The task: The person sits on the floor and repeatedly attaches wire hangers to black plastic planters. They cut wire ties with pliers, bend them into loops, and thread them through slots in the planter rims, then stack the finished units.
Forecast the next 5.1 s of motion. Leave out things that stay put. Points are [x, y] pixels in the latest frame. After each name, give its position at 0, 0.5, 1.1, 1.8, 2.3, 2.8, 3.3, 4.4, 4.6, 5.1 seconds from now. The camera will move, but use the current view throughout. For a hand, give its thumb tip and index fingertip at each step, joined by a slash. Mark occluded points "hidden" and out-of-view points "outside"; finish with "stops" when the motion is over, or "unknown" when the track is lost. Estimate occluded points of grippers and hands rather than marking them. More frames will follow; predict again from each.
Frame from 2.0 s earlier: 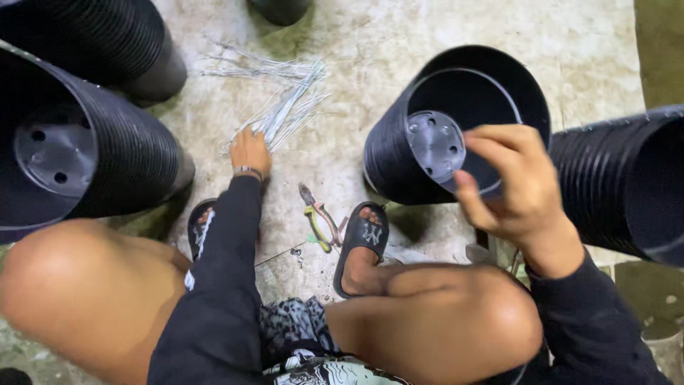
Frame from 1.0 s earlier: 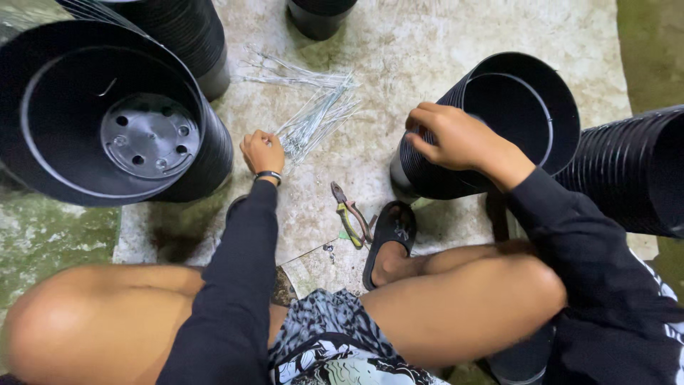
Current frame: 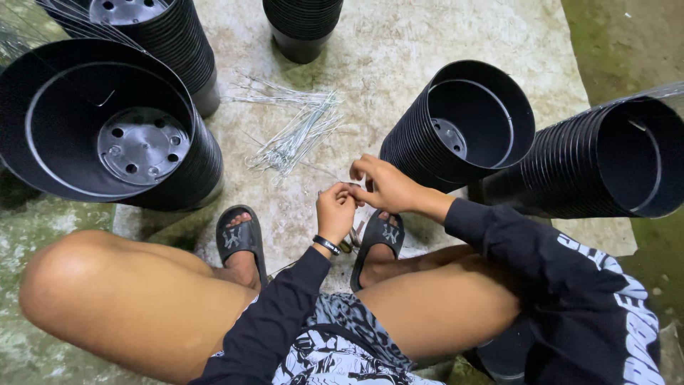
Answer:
silver wire hanger: [333, 179] [345, 183] [325, 167] [334, 173] [346, 182] [367, 207] [361, 213] [326, 197] [327, 197] [317, 172]
left hand: [353, 192]/[358, 190] [346, 177]/[354, 179] [333, 168]/[341, 172] [328, 157]/[336, 163] [324, 152]/[333, 156] [316, 149]/[325, 152] [311, 145]/[319, 149] [298, 131]/[300, 135] [300, 127]/[302, 132] [317, 122]/[316, 128]
right hand: [353, 192]/[358, 180] [358, 194]/[360, 181] [355, 210]/[343, 200] [358, 235]/[365, 214] [423, 252]/[415, 241] [436, 282]/[439, 269] [417, 303]/[426, 295] [382, 311]/[374, 289] [383, 312]/[371, 287] [358, 293]/[355, 267]

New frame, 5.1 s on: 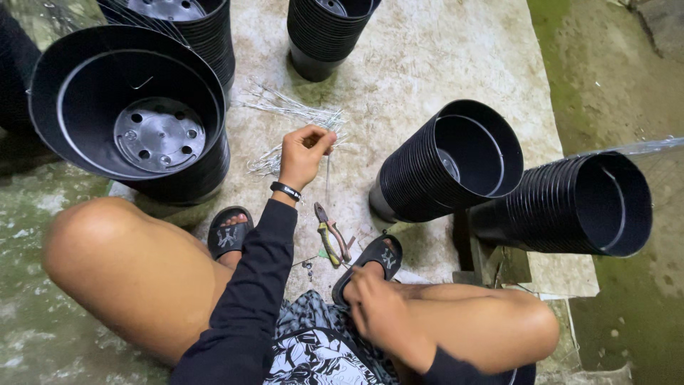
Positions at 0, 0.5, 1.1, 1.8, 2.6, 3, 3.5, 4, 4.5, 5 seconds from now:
silver wire hanger: [328, 182] [373, 202] [371, 204] [336, 204] [255, 229] [254, 231] [254, 233] [255, 234] [256, 234] [257, 241]
pliers with yellow-green handles: [330, 233] [330, 233] [330, 233] [330, 233] [330, 225] [323, 227] [316, 228] [316, 229] [316, 228] [316, 235]
left hand: [335, 136]/[333, 141] [374, 202]/[371, 198] [373, 202]/[371, 197] [344, 199]/[343, 199] [309, 209]/[307, 210] [308, 209]/[305, 210] [304, 210]/[304, 210] [307, 209]/[305, 211] [308, 209]/[309, 211] [308, 218]/[308, 220]
right hand: [354, 302]/[354, 276] [381, 202]/[380, 190] [381, 200]/[382, 197] [349, 213]/[353, 206] [324, 239]/[335, 232] [310, 237]/[302, 228] [306, 239]/[299, 232] [305, 239]/[306, 229] [304, 236]/[307, 229] [302, 240]/[303, 246]

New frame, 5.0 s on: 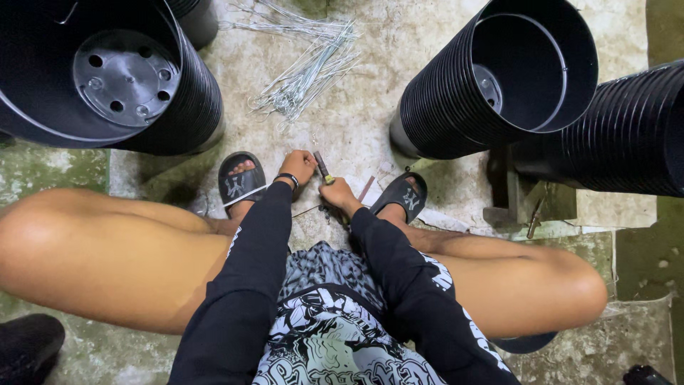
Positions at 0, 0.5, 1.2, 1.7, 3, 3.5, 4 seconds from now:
pliers with yellow-green handles: [328, 179] [328, 178] [324, 179] [325, 174] [358, 181] stops
left hand: [319, 157]/[320, 159] [323, 157]/[320, 159] [321, 157]/[319, 158] [321, 150]/[320, 152] [332, 142]/[331, 144] [340, 144]/[339, 144] [338, 147]/[337, 148]
right hand: [315, 181]/[317, 188] [314, 180]/[321, 182] [315, 175]/[320, 177] [320, 170]/[327, 169] [328, 145]/[328, 132] [338, 146]/[339, 144] [343, 146]/[344, 144]

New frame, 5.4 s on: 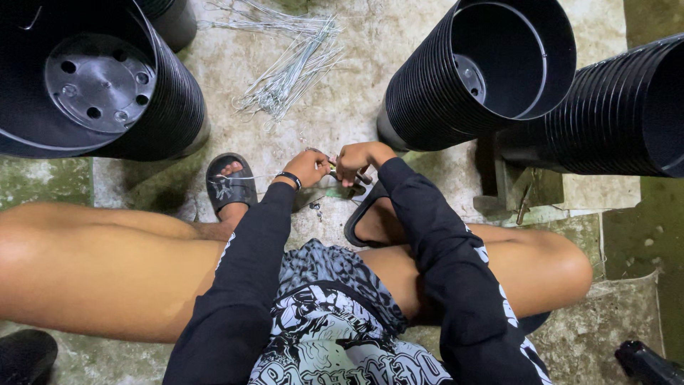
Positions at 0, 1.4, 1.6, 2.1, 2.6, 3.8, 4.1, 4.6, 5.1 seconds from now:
silver wire hanger: [273, 176] [270, 175] [282, 182] [306, 194] [342, 140] [307, 134] [301, 119] [305, 124] [305, 128]
left hand: [332, 167]/[330, 167] [326, 160]/[324, 160] [325, 158]/[321, 156] [341, 163]/[339, 168] [324, 143]/[324, 144] [276, 85]/[270, 59] [297, 82]/[294, 71] [301, 74]/[299, 71] [303, 96]/[298, 90]
right hand: [340, 173]/[336, 184] [328, 165]/[335, 170] [321, 162]/[331, 160] [351, 144]/[353, 143] [361, 139]/[363, 136] [294, 115]/[286, 113] [300, 97]/[292, 91] [308, 94]/[304, 87] [308, 111]/[308, 111]

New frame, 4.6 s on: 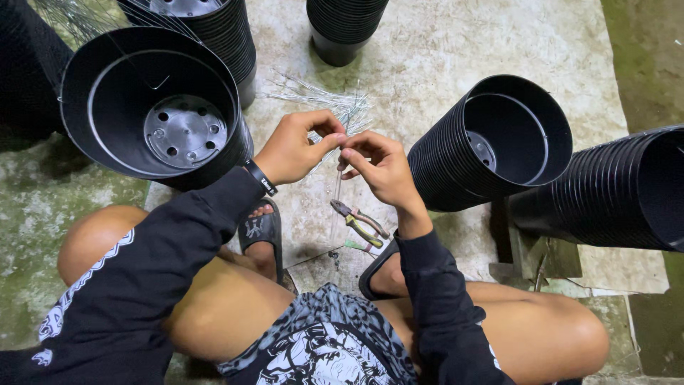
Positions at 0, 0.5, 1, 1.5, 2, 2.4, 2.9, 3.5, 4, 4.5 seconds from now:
silver wire hanger: [340, 176] [339, 179] [342, 169] [347, 173] [351, 164] [350, 168] [352, 163] [350, 165] [355, 167] [348, 164]
left hand: [342, 137]/[340, 135] [341, 154]/[337, 150] [343, 151]/[336, 150] [346, 150]/[342, 148] [347, 161]/[345, 152] [343, 162]/[343, 153] [343, 158]/[344, 150] [351, 152]/[348, 151] [355, 164]/[346, 162] [347, 146]/[347, 143]
right hand: [345, 153]/[342, 148] [343, 167]/[343, 166] [355, 159]/[356, 162] [348, 159]/[349, 160] [352, 150]/[352, 154] [352, 153]/[353, 158] [354, 156]/[358, 160] [358, 149]/[356, 134] [356, 153]/[358, 155] [354, 157]/[350, 153]

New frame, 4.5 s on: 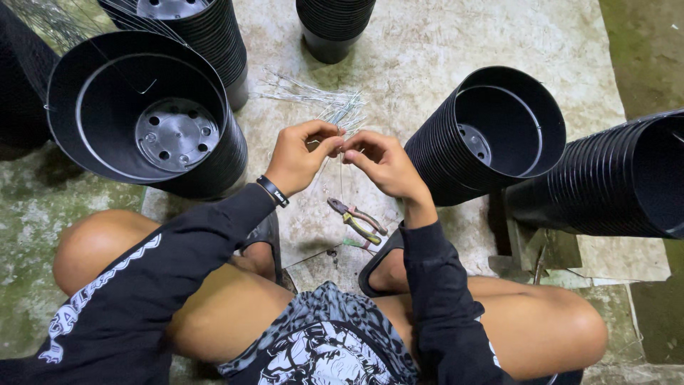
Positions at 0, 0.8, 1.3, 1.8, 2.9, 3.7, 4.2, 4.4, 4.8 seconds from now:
silver wire hanger: [342, 160] [341, 158] [335, 132] [301, 100] [332, 105] [315, 106] [303, 115] [305, 110] [332, 114]
left hand: [340, 142]/[340, 140] [340, 138]/[337, 131] [324, 107]/[327, 110] [284, 44]/[285, 49] [320, 76]/[322, 74] [297, 64]/[299, 69] [300, 70]/[294, 77] [304, 68]/[298, 77] [333, 104]/[335, 102]
right hand: [348, 153]/[344, 149] [348, 151]/[347, 151] [349, 152]/[347, 146] [404, 153]/[403, 148] [403, 155]/[389, 164] [419, 178]/[410, 195] [402, 209]/[421, 210] [409, 191]/[417, 188] [394, 202]/[394, 188]

